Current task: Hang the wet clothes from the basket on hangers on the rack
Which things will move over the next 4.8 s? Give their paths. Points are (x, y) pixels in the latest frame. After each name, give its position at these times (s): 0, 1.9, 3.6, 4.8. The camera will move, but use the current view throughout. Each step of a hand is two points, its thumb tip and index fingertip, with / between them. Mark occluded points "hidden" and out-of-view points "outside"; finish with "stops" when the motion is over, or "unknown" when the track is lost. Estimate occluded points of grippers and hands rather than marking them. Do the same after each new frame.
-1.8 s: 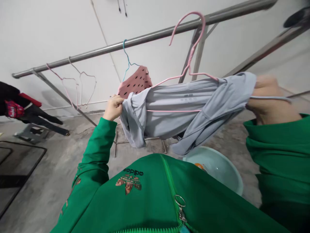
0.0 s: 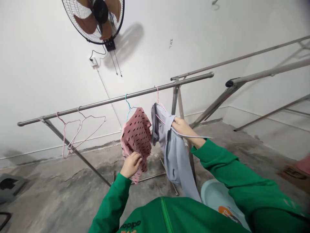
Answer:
light grey garment: hidden (165, 136) (172, 173) hidden
pink top with black dashes: (137, 136) (137, 136) (136, 141) (141, 143)
left hand: (141, 158)/(143, 159) (166, 141)/(163, 137) (130, 135)/(123, 143) (122, 148)/(123, 147)

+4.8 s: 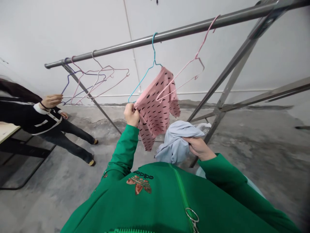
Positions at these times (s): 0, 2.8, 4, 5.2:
pink top with black dashes: (156, 109) (131, 161) (105, 115) hidden
left hand: (135, 110)/(136, 108) (123, 144)/(123, 144) (152, 136)/(153, 135) unknown

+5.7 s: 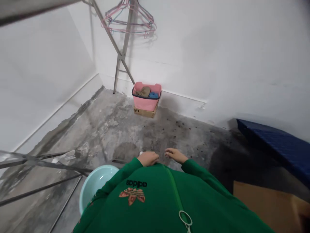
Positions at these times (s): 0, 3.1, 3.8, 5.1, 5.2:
khaki collared shirt: (144, 92) (90, 74) (95, 92) (120, 101) (120, 100)
left hand: (157, 162)/(157, 161) (15, 30)/(39, 39) (66, 82)/(65, 82) (116, 77)/(114, 82) (116, 77)/(114, 81)
right hand: (165, 153)/(163, 153) (100, 36)/(99, 39) (92, 58)/(92, 58) (123, 77)/(120, 79) (123, 76)/(121, 77)

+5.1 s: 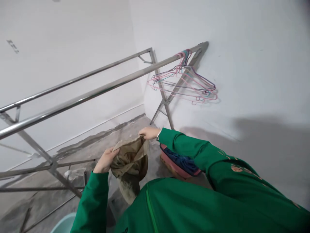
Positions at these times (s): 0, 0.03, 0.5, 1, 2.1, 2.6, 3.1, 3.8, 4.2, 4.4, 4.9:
khaki collared shirt: (130, 163) (130, 163) (138, 158) (136, 155) (138, 158) (134, 152) (143, 148) (133, 158) (132, 157) (135, 156) (133, 155)
pink wire hanger: hidden hidden (178, 75) (189, 92) (149, 135) (156, 128) (141, 132) (130, 137) (115, 144) (118, 144) (119, 145)
left hand: (122, 151)/(123, 149) (122, 150)/(123, 149) (131, 141)/(129, 142) (124, 135)/(123, 137) (125, 152)/(118, 145) (92, 160)/(94, 160) (140, 138)/(137, 135) (123, 140)/(123, 137) (107, 150)/(109, 145) (112, 148)/(113, 146) (110, 148)/(111, 152)
right hand: (144, 137)/(140, 138) (145, 136)/(142, 137) (182, 83)/(184, 80) (190, 100)/(191, 100) (145, 142)/(142, 142) (150, 129)/(151, 128) (140, 134)/(143, 136) (140, 145)/(140, 144) (148, 139)/(144, 137) (149, 134)/(145, 132) (149, 137)/(146, 138)

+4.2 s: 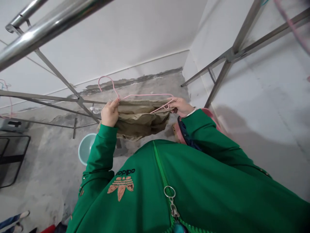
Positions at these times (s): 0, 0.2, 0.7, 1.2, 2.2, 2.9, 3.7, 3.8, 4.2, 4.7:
khaki collared shirt: (141, 120) (145, 119) (143, 118) (146, 118) (132, 116) (136, 110) (140, 122) (139, 120) (131, 118) (131, 119)
pink wire hanger: (127, 100) (129, 101) (130, 103) (130, 108) (114, 100) (98, 101) (130, 95) (133, 90) (129, 94) (122, 97)
left hand: (117, 105)/(120, 100) (121, 105)/(123, 102) (118, 104)/(120, 109) (123, 111)/(124, 113) (116, 99)/(116, 101) (94, 100)/(96, 104) (114, 118)/(103, 102) (105, 122)/(97, 109) (85, 123)/(88, 118) (95, 119)/(99, 118)
right hand: (167, 106)/(164, 102) (171, 101)/(167, 97) (169, 104)/(166, 103) (174, 98)/(171, 97) (164, 130)/(156, 128) (166, 91)/(163, 91) (150, 94)/(147, 96) (152, 88)/(149, 91) (148, 93)/(147, 97) (142, 93)/(142, 97)

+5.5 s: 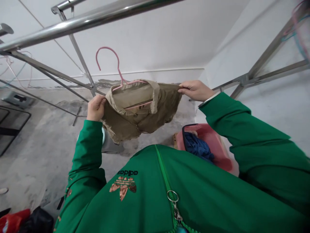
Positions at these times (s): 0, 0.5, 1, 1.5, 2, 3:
khaki collared shirt: (138, 110) (137, 90) (133, 105) (133, 112) (133, 115) (81, 110)
pink wire hanger: (124, 87) (104, 69) (99, 78) (124, 87) (117, 94) (39, 71)
left hand: (105, 99)/(106, 102) (88, 90)/(90, 91) (80, 96)/(84, 98) (99, 99)/(103, 102) (92, 108)/(95, 109) (102, 152)/(105, 151)
right hand: (177, 92)/(178, 93) (171, 103)/(171, 95) (210, 95)/(206, 93) (152, 86)/(150, 86) (139, 96)/(138, 101) (57, 88)/(56, 86)

